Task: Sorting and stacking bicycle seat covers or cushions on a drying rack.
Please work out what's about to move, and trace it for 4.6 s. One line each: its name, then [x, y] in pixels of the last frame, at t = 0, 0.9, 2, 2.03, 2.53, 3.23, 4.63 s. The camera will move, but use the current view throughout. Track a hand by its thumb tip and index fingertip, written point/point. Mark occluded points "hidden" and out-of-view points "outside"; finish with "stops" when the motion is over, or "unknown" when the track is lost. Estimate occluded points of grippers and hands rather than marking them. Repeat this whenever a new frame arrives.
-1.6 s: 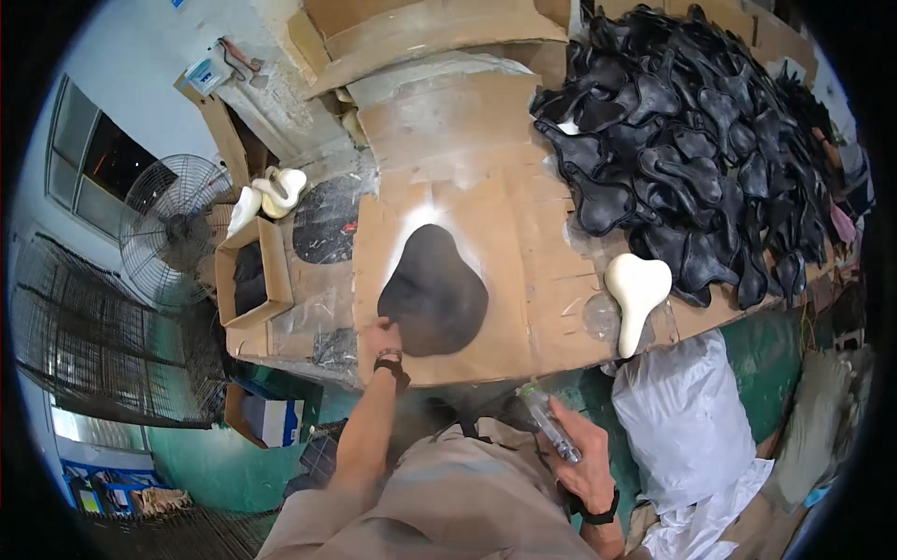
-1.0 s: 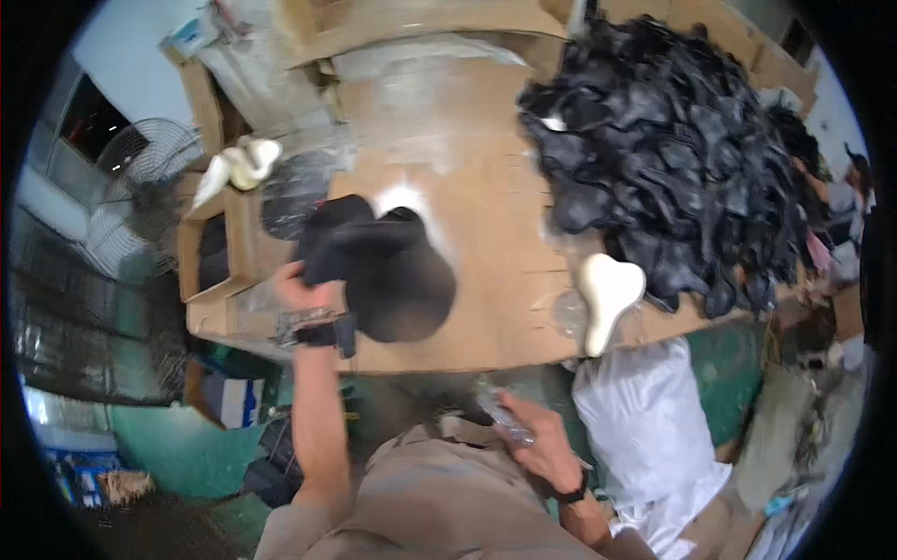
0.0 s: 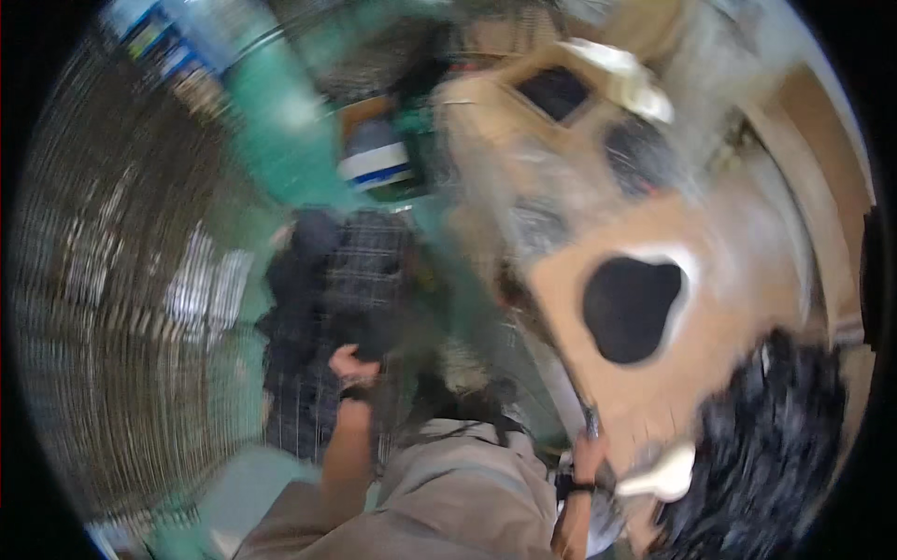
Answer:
metal spray gun: [590, 420] [506, 377] [574, 422] [581, 427] [625, 460] [599, 473] [592, 473]
black seat cover: [364, 319] [280, 400] hidden hidden hidden hidden hidden
left hand: [349, 353]/[343, 349] [283, 411]/[284, 410] [381, 357]/[384, 360] [376, 352]/[380, 356] [433, 307]/[430, 311] [437, 297]/[438, 300] [452, 297]/[449, 298]
right hand: [571, 428]/[580, 416] [504, 395]/[509, 380] [565, 438]/[585, 416] [572, 440]/[593, 419] [608, 466]/[641, 445] [584, 476]/[618, 455] [580, 474]/[619, 451]

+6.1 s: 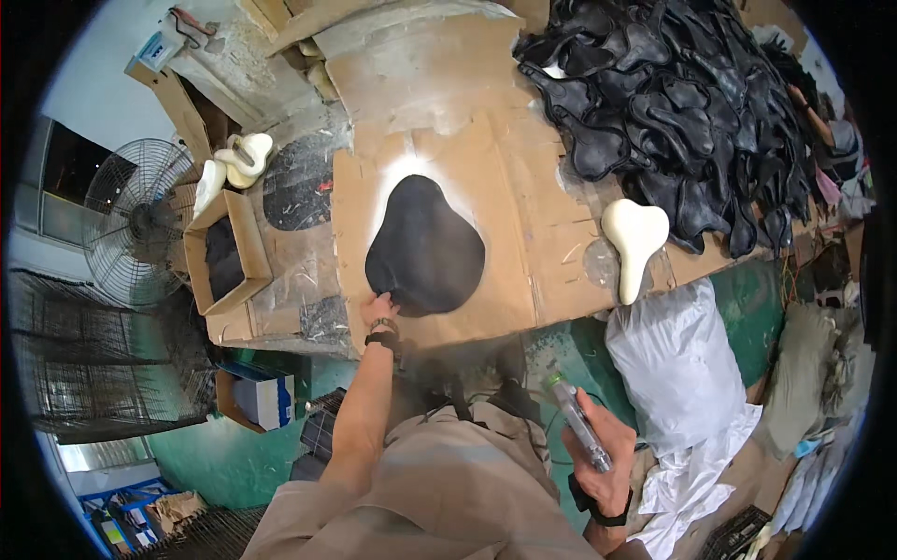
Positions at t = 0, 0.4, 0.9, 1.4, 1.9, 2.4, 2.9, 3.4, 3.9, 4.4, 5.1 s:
metal spray gun: [577, 423] [584, 403] [555, 382] [480, 423] [412, 519] [398, 540] [399, 544] [435, 492] [559, 401] [530, 412] [494, 428]
black seat cover: [425, 249] [420, 251] [269, 290] [334, 510] [456, 557] outside outside outside hidden hidden hidden
left hand: [385, 294]/[381, 291] [391, 275]/[392, 273] [263, 312]/[263, 296] [374, 516]/[370, 510] [483, 551]/[481, 550] outside [461, 487]/[466, 484] [437, 483]/[444, 482] [409, 446]/[412, 443] [396, 436]/[401, 437] [384, 416]/[386, 417]
right hand: [570, 440]/[579, 395] [579, 417]/[587, 375] [548, 396]/[535, 362] [492, 438]/[466, 420] [426, 522]/[409, 518] [403, 542]/[391, 539] [406, 545]/[392, 542] [450, 501]/[424, 481] [558, 419]/[555, 377] [520, 426]/[518, 384] [497, 446]/[487, 402]

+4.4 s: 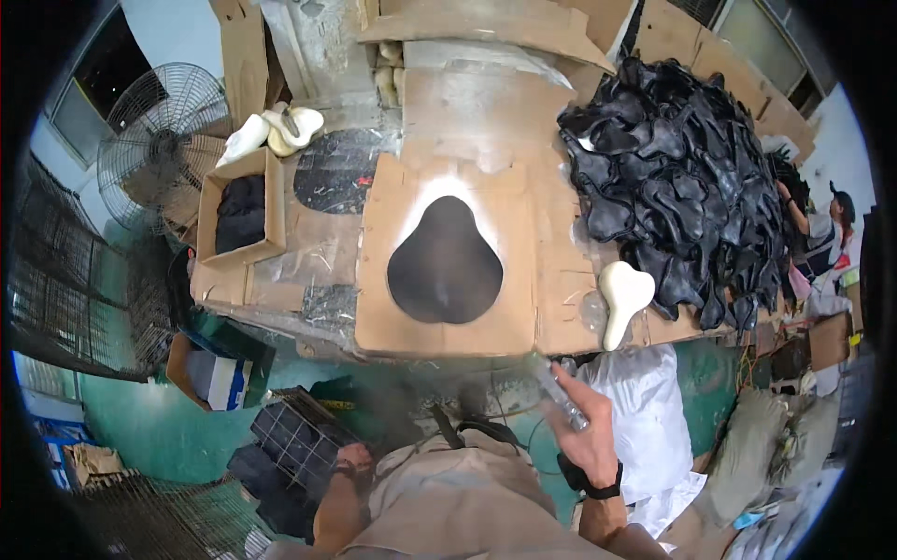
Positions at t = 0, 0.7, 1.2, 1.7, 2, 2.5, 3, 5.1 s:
metal spray gun: [561, 396] [534, 405] [556, 366] [539, 403] [550, 406] [571, 394] [554, 417] [499, 534]
black seat cover: [444, 265] [444, 265] [444, 265] [444, 265] [444, 265] [444, 265] [444, 265] [551, 505]
left hand: [359, 442]/[363, 444] [351, 419]/[354, 421] [351, 420]/[358, 423] [351, 414]/[356, 413] [357, 411]/[363, 411] [359, 397]/[363, 395] [383, 312]/[379, 300] [552, 480]/[558, 483]
right hand: [548, 410]/[555, 370] [532, 424]/[532, 381] [553, 384]/[563, 343] [536, 425]/[538, 378] [550, 423]/[553, 383] [556, 414]/[567, 378] [542, 435]/[552, 400] [475, 536]/[519, 541]

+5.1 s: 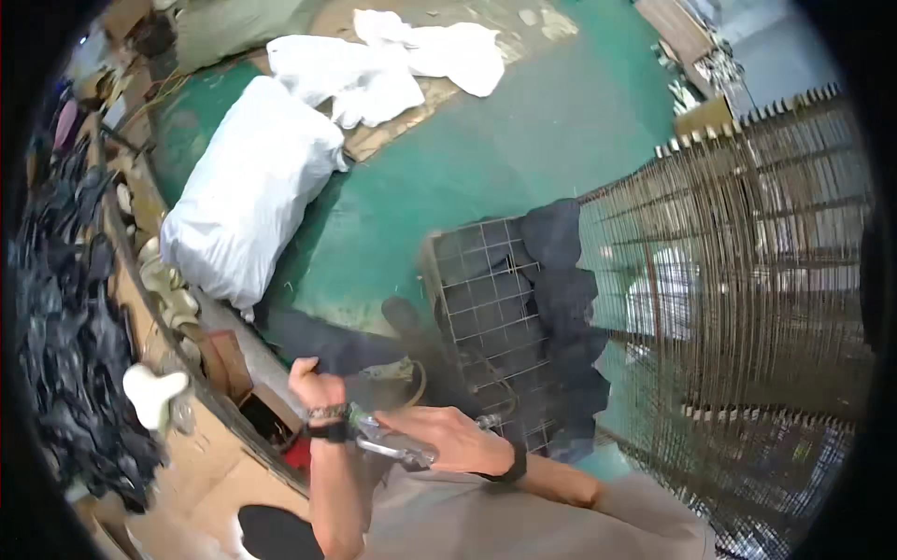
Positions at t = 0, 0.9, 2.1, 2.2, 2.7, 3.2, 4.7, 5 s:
metal spray gun: [390, 444] [471, 369] outside [310, 555] [272, 559] [218, 512] outside outside
black seat cover: [329, 346] [482, 248] hidden hidden hidden hidden hidden hidden
left hand: [309, 361]/[309, 342] [452, 277]/[437, 265] [414, 473]/[419, 472] [432, 477]/[437, 475] [451, 441]/[446, 436] [426, 452]/[422, 445] [435, 453]/[429, 450] [425, 452]/[419, 451]
right hand: [415, 456]/[382, 408] [475, 389]/[476, 347] outside [330, 554]/[292, 556] [282, 553]/outside [228, 514]/[210, 512] outside outside

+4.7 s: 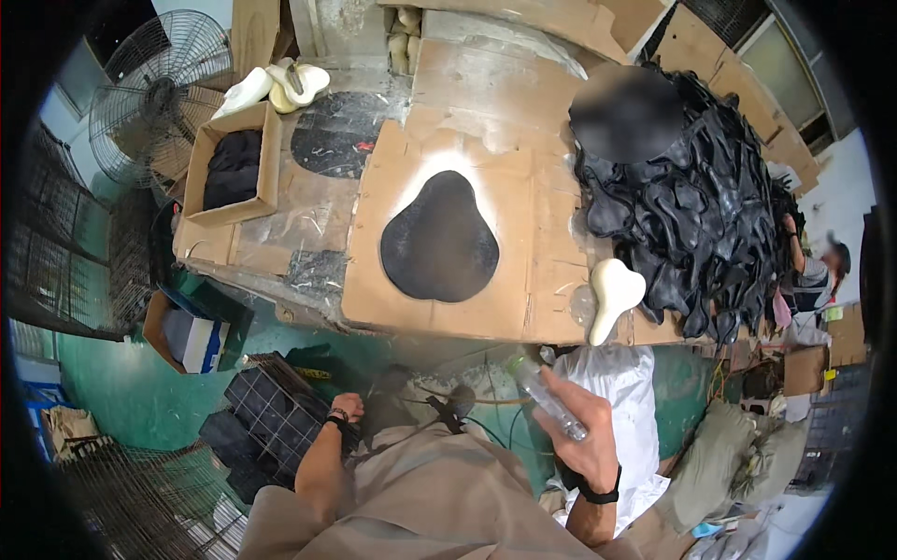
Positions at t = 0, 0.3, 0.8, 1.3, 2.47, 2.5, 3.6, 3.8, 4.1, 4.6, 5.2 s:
metal spray gun: [549, 400] [563, 395] [560, 407] [568, 432] [472, 489] [472, 491] [444, 542] [436, 534] [443, 529] [506, 527] [533, 455]
black seat cover: [440, 241] [440, 241] [440, 241] [440, 241] [512, 198] [526, 201] [424, 555] [398, 539] [411, 520] [411, 520] hidden
left hand: [353, 398]/[358, 395] [361, 394]/[367, 391] [361, 380]/[363, 387] [361, 342]/[364, 338] [490, 190]/[498, 183] [501, 187]/[512, 178] [438, 539]/[434, 547] [420, 525]/[416, 529] [420, 481]/[435, 469] [461, 370]/[458, 366] [363, 367]/[359, 368]
right hand: [543, 415]/[548, 371] [555, 414]/[565, 372] [553, 422]/[562, 379] [555, 440]/[570, 405] [458, 500]/[493, 475] [456, 503]/[492, 478] [431, 537]/[455, 548] [421, 527]/[445, 541] [432, 524]/[452, 535] [470, 542]/[526, 525] [521, 467]/[540, 432]

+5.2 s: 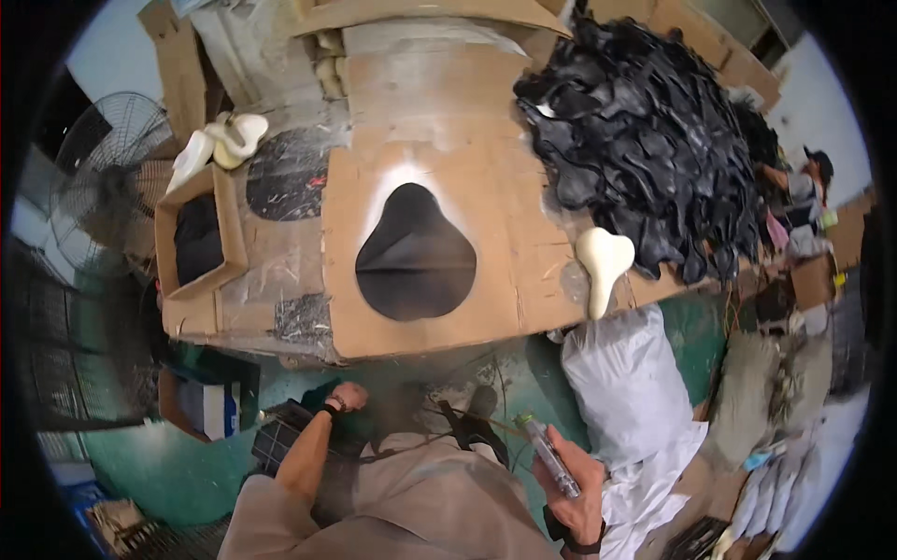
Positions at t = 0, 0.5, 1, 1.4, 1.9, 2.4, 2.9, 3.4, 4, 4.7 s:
metal spray gun: [549, 456] [573, 445] [580, 440] [559, 430] [586, 436] [592, 399] [578, 415] [588, 417] [586, 439] [563, 427]
black seat cover: [415, 256] [415, 256] [415, 256] [415, 256] [415, 256] [415, 256] [415, 256] [415, 256] [415, 256] [423, 240]
left hand: [371, 395]/[368, 396] [400, 260]/[395, 237] [376, 361]/[376, 348] [368, 409]/[369, 401] [378, 379]/[379, 364] [384, 375]/[382, 362] [383, 372]/[385, 362] [382, 373]/[382, 361] [368, 307]/[361, 296] [386, 224]/[388, 218]
right hand: [540, 470]/[551, 432] [565, 456]/[574, 423] [573, 451]/[581, 418] [554, 444]/[554, 403] [581, 452]/[581, 413] [579, 417]/[591, 378] [567, 436]/[574, 394] [577, 435]/[587, 393] [572, 456]/[581, 418] [549, 445]/[557, 410]

